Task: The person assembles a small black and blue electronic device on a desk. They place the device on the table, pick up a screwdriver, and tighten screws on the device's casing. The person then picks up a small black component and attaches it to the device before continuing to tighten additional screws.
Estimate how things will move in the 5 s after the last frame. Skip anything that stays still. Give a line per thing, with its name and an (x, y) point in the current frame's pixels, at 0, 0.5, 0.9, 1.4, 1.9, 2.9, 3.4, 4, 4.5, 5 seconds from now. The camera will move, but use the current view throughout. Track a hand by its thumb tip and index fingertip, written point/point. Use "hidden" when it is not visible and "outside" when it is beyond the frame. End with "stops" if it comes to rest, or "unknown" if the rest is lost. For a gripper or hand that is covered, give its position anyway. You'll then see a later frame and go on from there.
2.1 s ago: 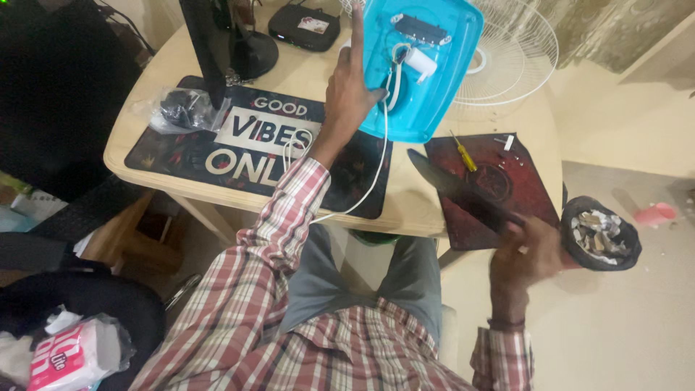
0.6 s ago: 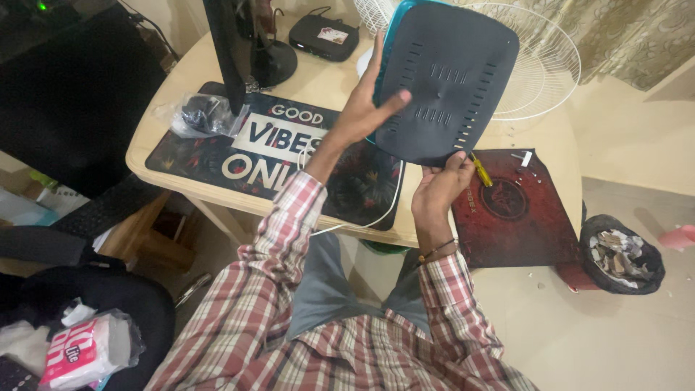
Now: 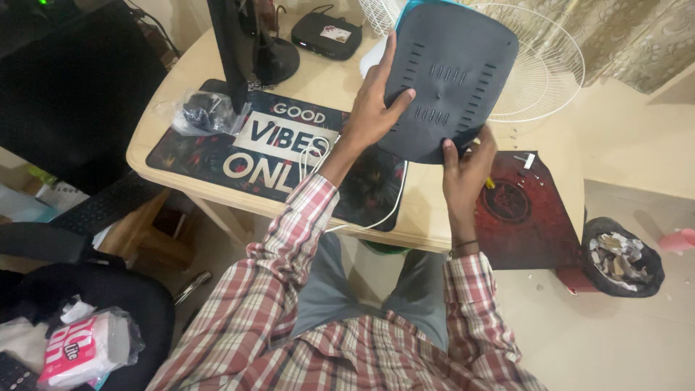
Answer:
black vented base cover: (443, 84) (440, 81) (441, 77) (442, 79) (441, 81) (437, 80) (447, 74) (449, 67) (428, 69) (430, 83)
white table fan with blue base: (402, 22) (403, 15) (402, 8) (405, 11) (405, 15) outside hidden hidden hidden hidden
left hand: (412, 96)/(387, 34) (411, 83)/(388, 27) (406, 80)/(384, 25) (408, 84)/(386, 32) (410, 82)/(388, 32) (404, 70)/(381, 28) (409, 63)/(392, 21) (434, 59)/(401, 40) (414, 52)/(381, 31) (416, 53)/(389, 41)
right hand: (448, 142)/(483, 121) (460, 121)/(484, 114) (470, 102)/(495, 79) (483, 78)/(508, 55) (483, 82)/(507, 63) (483, 74)/(471, 71) (497, 60)/(476, 60) (501, 45)/(476, 49) (534, 158)/(534, 158) (556, 203)/(559, 202)

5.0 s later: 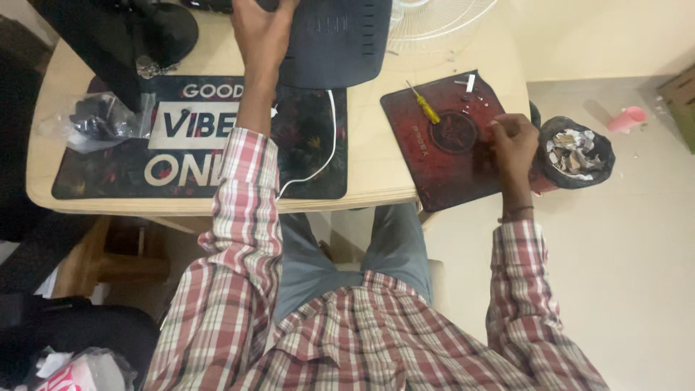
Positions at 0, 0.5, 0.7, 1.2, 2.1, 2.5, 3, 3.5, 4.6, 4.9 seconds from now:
black vented base cover: (328, 24) (318, 13) (318, 12) (318, 13) (316, 12) (319, 14) (321, 18) (324, 25) (332, 31) (331, 31)
small silver screw: hidden hidden hidden hidden hidden hidden hidden (501, 106) outside outside
left hand: outside outside outside outside outside outside (301, 3)/outside (305, 10)/outside (310, 32)/(269, 20) (311, 32)/(270, 21)
right hand: (495, 124)/(497, 122) (473, 107)/(472, 100) (466, 110)/(467, 99) (464, 108)/(468, 106) (489, 106)/(486, 99) (462, 114)/(462, 111) (460, 115)/(467, 109) (500, 105)/(505, 105) outside outside

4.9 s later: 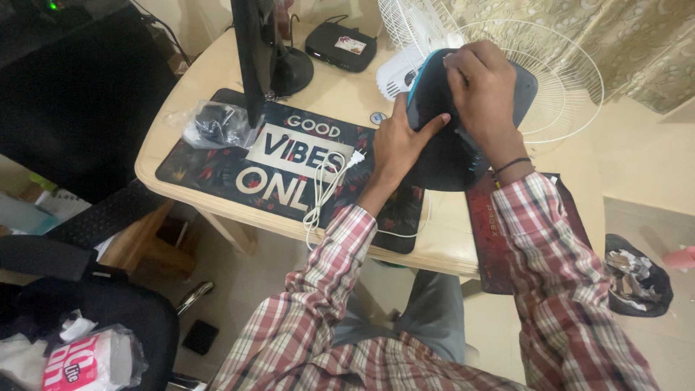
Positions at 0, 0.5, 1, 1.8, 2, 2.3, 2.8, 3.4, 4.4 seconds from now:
white table fan with blue base: (424, 67) (423, 69) (422, 70) (423, 72) (425, 71) (427, 72) (426, 73) (420, 74) (411, 55)
left hand: (449, 118)/(412, 100) (449, 119)/(410, 97) (450, 120)/(413, 101) (450, 120)/(412, 98) (451, 121)/(413, 99) (453, 122)/(415, 101) (452, 123)/(414, 98) (455, 120)/(415, 93) (450, 99)/(422, 48)
right hand: (454, 66)/(451, 64) (449, 66)/(451, 65) (447, 65)/(450, 64) (439, 59)/(449, 67) (439, 68)/(466, 78) (456, 75)/(456, 73) (445, 62)/(456, 71) (581, 182)/(582, 199) (496, 199)/(501, 197)

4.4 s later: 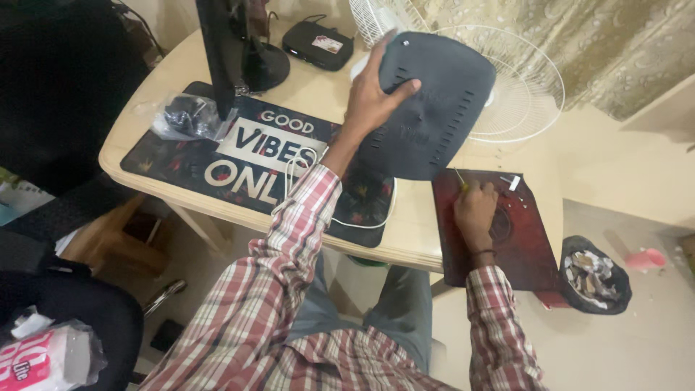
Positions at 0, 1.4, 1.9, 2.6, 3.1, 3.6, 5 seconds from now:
black vented base cover: (424, 105) (419, 118) (418, 119) (419, 130) (422, 129) (423, 129) (425, 136)
white table fan with blue base: (380, 41) (378, 49) (380, 50) (385, 60) (387, 63) stops
yellow screwdriver: (464, 186) (411, 73) (416, 75) (444, 106) (436, 94) (438, 94) (409, 94)
small silver screw: (406, 43) (404, 61) (405, 63) (417, 78) (417, 78) (420, 78) hidden
left hand: (418, 85)/(391, 35) (421, 95)/(393, 43) (419, 98)/(391, 45) (425, 110)/(405, 61) (428, 109)/(408, 59) (430, 109)/(410, 59) (429, 119)/(411, 67)
right hand: (466, 189)/(471, 188) (423, 87)/(418, 66) (423, 72)/(419, 72) (448, 100)/(443, 98) (445, 111)/(443, 85) (430, 105)/(446, 81) (428, 98)/(432, 89)

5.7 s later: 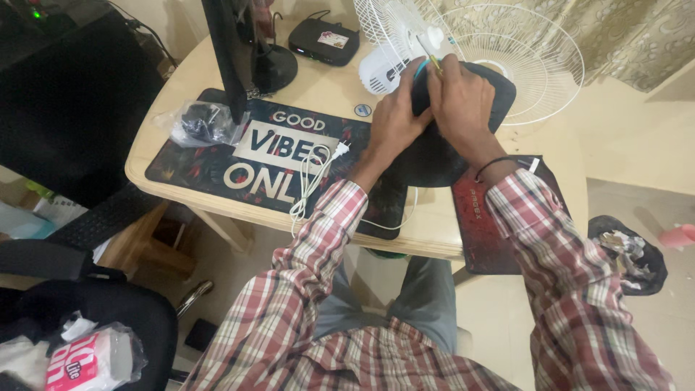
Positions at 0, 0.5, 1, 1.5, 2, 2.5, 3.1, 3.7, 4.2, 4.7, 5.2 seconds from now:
black vented base cover: (443, 126) (443, 125) (443, 128) (440, 129) (434, 131) (430, 137) stops
white table fan with blue base: (406, 56) (405, 56) (408, 57) (405, 58) (404, 70) (407, 78) stops
yellow screwdriver: (434, 63) (423, 66) (438, 70) (436, 71) (510, 180) (505, 175) (484, 199) stops
small black rubber foot: hidden hidden hidden hidden hidden hidden hidden hidden (605, 177) (503, 181) (434, 159)
left hand: (436, 108)/(418, 56) (439, 108)/(416, 55) (440, 107)/(419, 58) (439, 111)/(416, 62) (431, 119)/(400, 79) (426, 127)/(388, 90) (418, 138)/(376, 101) (402, 163)/(371, 129) (429, 188)/(421, 171) (502, 192)/(504, 172) (430, 165)/(431, 155)
right hand: (429, 69)/(444, 77) (440, 94)/(439, 73) (425, 73)/(447, 75) (435, 76)/(447, 73) (504, 180)/(508, 182) (502, 178)/(503, 175) (563, 176)/(562, 170) (526, 163)/(528, 159) (607, 177)/(610, 178) (508, 177)/(505, 175) (458, 164)/(450, 153)

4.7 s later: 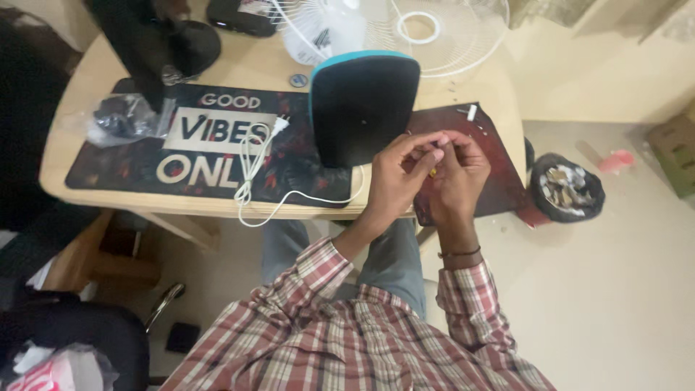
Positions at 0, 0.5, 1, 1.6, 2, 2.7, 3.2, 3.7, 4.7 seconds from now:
small silver screw: hidden (384, 132) (372, 139) (375, 140) (374, 137) (375, 140) (349, 123) (336, 91) (335, 92)
small black rubber foot: (441, 142) (371, 129) (361, 129) (371, 137) (372, 137) (372, 135) (345, 122) (336, 96) (334, 95)
left hand: (440, 154)/(439, 134) (367, 136)/(367, 125) (358, 142)/(356, 126) (366, 148)/(367, 131) (368, 149)/(370, 130) (365, 147)/(367, 132) (335, 128)/(321, 105) (335, 103)/(315, 59) (334, 97)/(319, 70)
right hand: (446, 138)/(443, 136) (394, 131)/(385, 121) (378, 141)/(374, 135) (373, 146)/(382, 130) (372, 145)/(380, 133) (377, 145)/(379, 130) (352, 126)/(352, 118) (345, 93)/(340, 87) (337, 88)/(345, 91)

